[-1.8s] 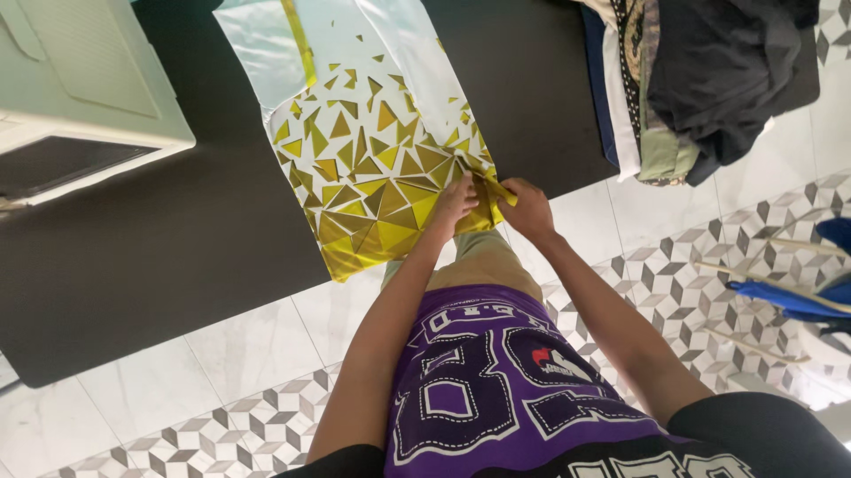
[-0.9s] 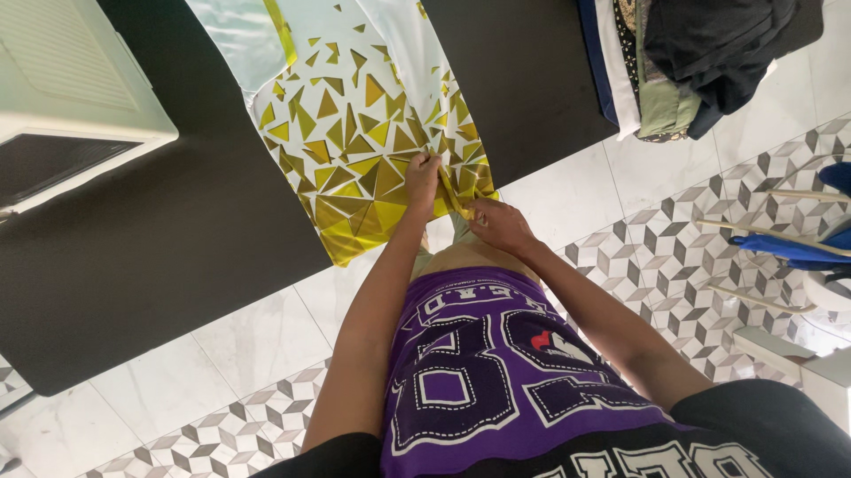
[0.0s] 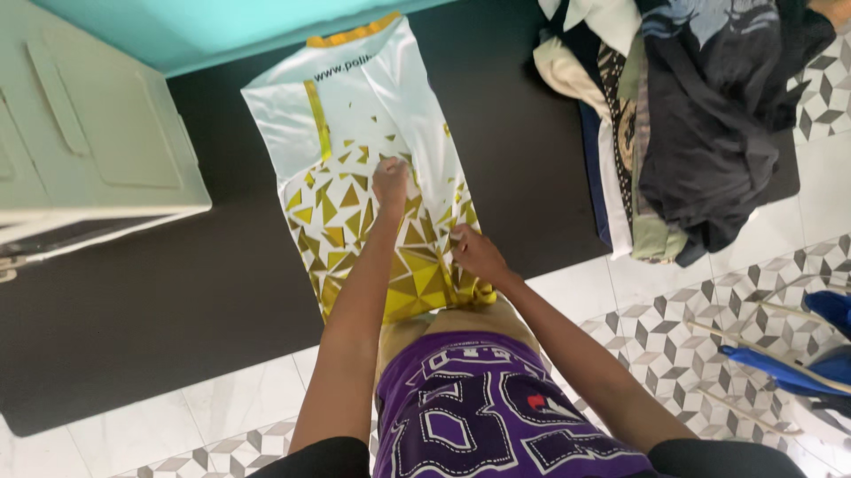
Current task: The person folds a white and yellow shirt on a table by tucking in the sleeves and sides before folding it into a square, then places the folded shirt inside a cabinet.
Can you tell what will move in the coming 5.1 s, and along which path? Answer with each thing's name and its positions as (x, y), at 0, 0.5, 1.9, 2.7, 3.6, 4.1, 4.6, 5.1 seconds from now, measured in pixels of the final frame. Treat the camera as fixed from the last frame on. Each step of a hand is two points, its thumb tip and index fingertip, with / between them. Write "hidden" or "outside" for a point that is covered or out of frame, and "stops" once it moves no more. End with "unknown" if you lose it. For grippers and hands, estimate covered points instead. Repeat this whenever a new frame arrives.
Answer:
white and yellow shirt: (370, 173) (364, 173) (356, 155) (367, 183) (387, 187) (383, 186) (386, 176) (400, 146)
left hand: (404, 162)/(395, 159) (363, 74)/(355, 78) (448, 128)/(432, 94) (444, 206)/(437, 171) (368, 305)/(335, 288) (350, 300)/(332, 299) (350, 277)/(333, 274) (377, 243)/(363, 225)
right hand: (456, 250)/(455, 231) (453, 251)/(451, 236) (447, 240)/(445, 225) (460, 288)/(457, 256) (490, 271)/(490, 247) (490, 261)/(488, 250) (433, 203)/(432, 199) (311, 117)/(321, 107)

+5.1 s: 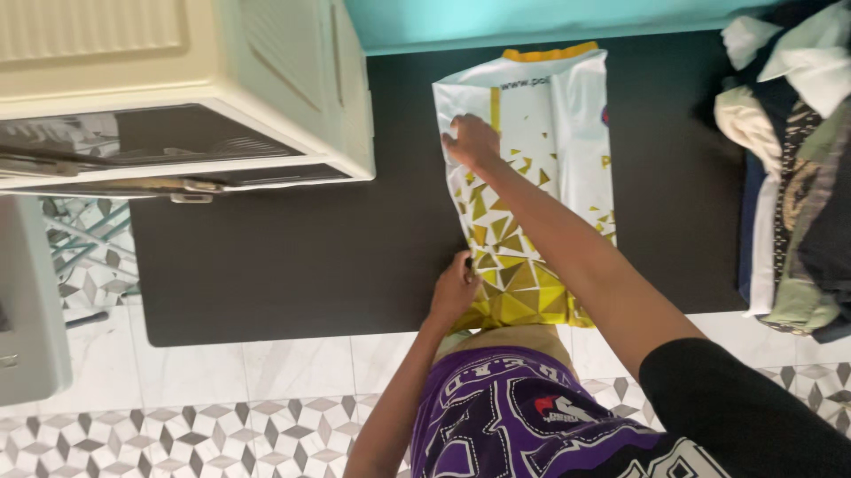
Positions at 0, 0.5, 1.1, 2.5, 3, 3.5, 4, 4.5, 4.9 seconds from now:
white and yellow shirt: (529, 183) (537, 169) (550, 175) (516, 203) (515, 210) (512, 203) (513, 199) (518, 200) (510, 206)
left hand: (481, 276)/(470, 253) (497, 275)/(489, 247) (528, 297)/(523, 257) (485, 343)/(480, 338) (509, 344)/(496, 325) (461, 307)/(465, 311) (457, 320)/(466, 316) (469, 322)/(477, 316) (448, 314)/(443, 312)
right hand: (444, 134)/(454, 124) (449, 121)/(453, 115) (528, 109)/(536, 106) (564, 300)/(559, 292) (551, 300)/(546, 292) (512, 320)/(512, 317) (508, 317)/(511, 315) (510, 312)/(515, 302) (515, 313)/(517, 305)

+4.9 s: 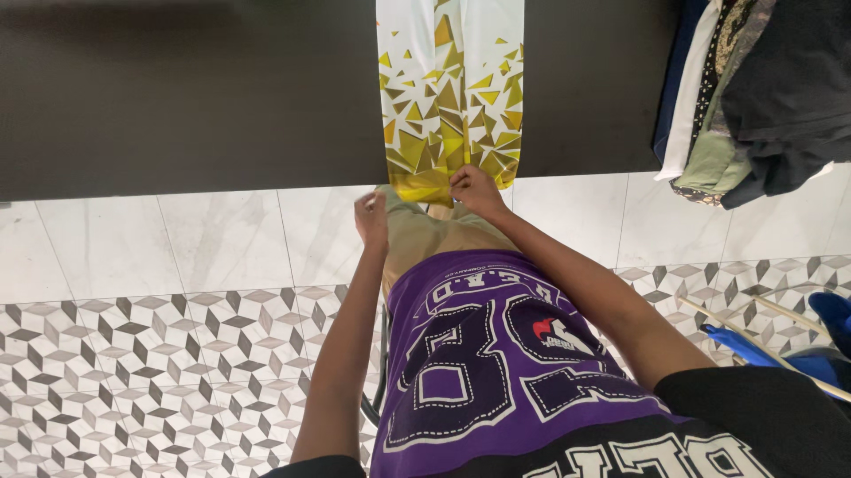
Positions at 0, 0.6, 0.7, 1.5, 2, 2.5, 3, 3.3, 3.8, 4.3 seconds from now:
white and yellow shirt: (449, 64) (473, 50) (478, 44) (502, 57) (503, 41) (498, 39) (499, 31) (505, 37) (497, 33) (476, 33)
left hand: (383, 197)/(378, 197) (410, 188)/(403, 189) (432, 180)/(423, 180) (496, 140)/(482, 133) (495, 123)/(487, 122) (469, 133)/(461, 98) (469, 135)/(464, 99) (464, 154)/(465, 120) (464, 193)/(462, 149) (423, 190)/(404, 188)
right hand: (452, 192)/(455, 184) (471, 176)/(469, 168) (476, 150)/(476, 150) outside outside outside outside (467, 79)/(474, 38) (506, 169)/(521, 133) (534, 188)/(536, 177)

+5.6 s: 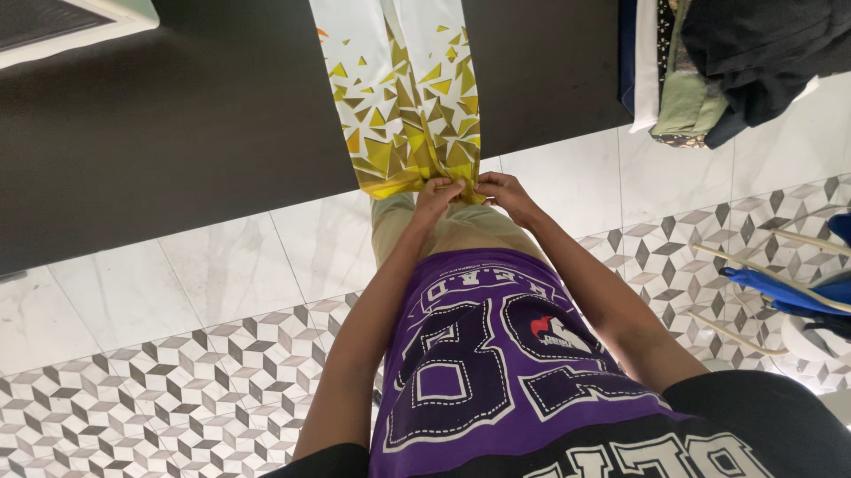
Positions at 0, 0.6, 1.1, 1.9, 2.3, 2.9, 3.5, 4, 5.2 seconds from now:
white and yellow shirt: (396, 60) (393, 55) (396, 50) (396, 67) (400, 78) (406, 33) (418, 18) (409, 11) (421, 31)
left hand: (461, 184)/(452, 184) (459, 180)/(463, 179) (414, 195)/(388, 183) (391, 217)/(380, 222) (382, 226)/(358, 205) (379, 155)/(386, 149) (375, 68)/(383, 71) (382, 71)/(369, 38) (387, 158)/(377, 159)
right hand: (478, 188)/(473, 186) (485, 193)/(478, 186) (476, 177)/(485, 154) (469, 189)/(473, 188) (489, 199)/(496, 170) (493, 124)/(483, 124) (500, 44)/(489, 49) (465, 48)/(456, 11) (501, 133)/(510, 128)

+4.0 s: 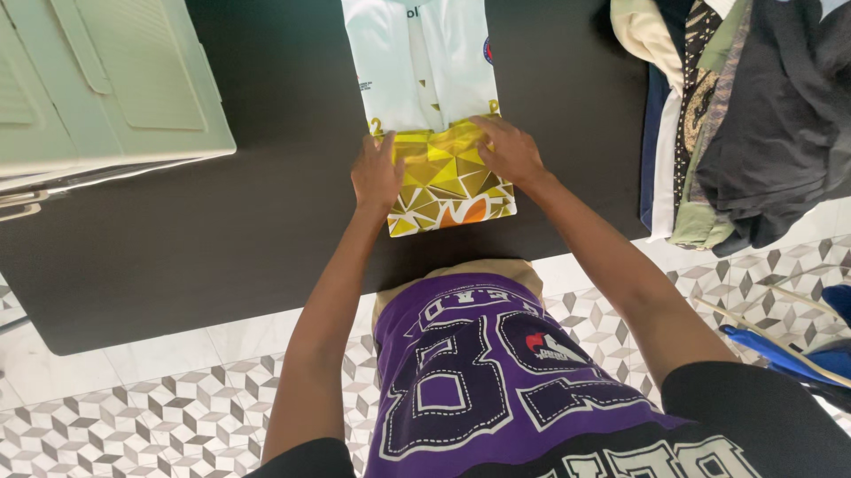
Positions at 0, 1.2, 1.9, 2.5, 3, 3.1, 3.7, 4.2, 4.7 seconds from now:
white and yellow shirt: (429, 113) (439, 125) (445, 139) (443, 141) (445, 142) (445, 143) (444, 149) (445, 156) (447, 165)
left hand: (404, 161)/(393, 134) (405, 232)/(396, 233) (421, 178)/(406, 148) (422, 197)/(409, 168) (427, 208)/(413, 175) (427, 208)/(412, 175) (412, 247)/(387, 215) (409, 279)/(407, 259) (408, 282)/(405, 276)
right hand: (480, 146)/(471, 116) (512, 211)/(521, 206) (473, 170)/(475, 138) (463, 184)/(463, 154) (499, 179)/(513, 143) (504, 176)/(521, 141) (513, 206)/(532, 177) (518, 258)/(515, 241) (525, 263)/(526, 256)

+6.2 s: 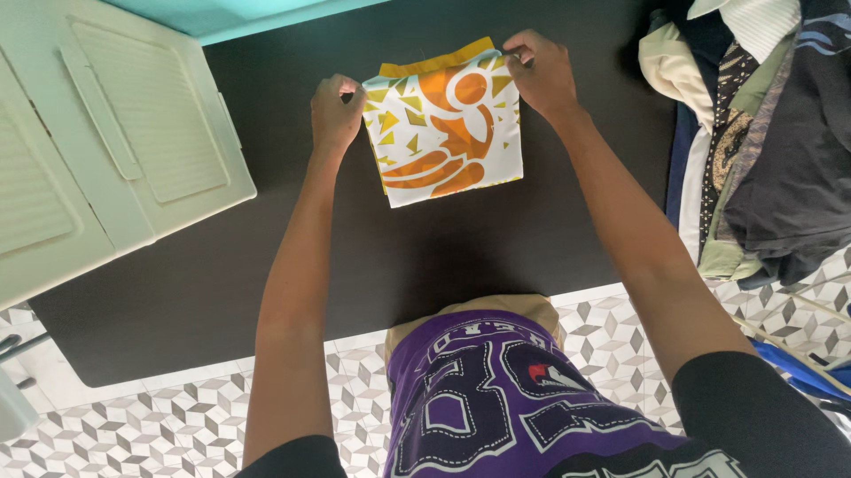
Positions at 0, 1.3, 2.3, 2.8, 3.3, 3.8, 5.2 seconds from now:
white and yellow shirt: (444, 126) (462, 245) (455, 236) (458, 230) (458, 229) (451, 227) (463, 226)
left hand: (360, 90)/(357, 90) (409, 224)/(391, 213) (434, 240)/(418, 210) (438, 240)/(420, 210) (437, 238)/(420, 208) (434, 239)/(417, 208) (441, 232)/(429, 201)
right hand: (511, 59)/(509, 48) (511, 205)/(519, 195) (432, 251)/(431, 218) (499, 198)/(510, 164) (448, 258)/(444, 227) (501, 232)/(518, 199) (480, 218)/(485, 187)

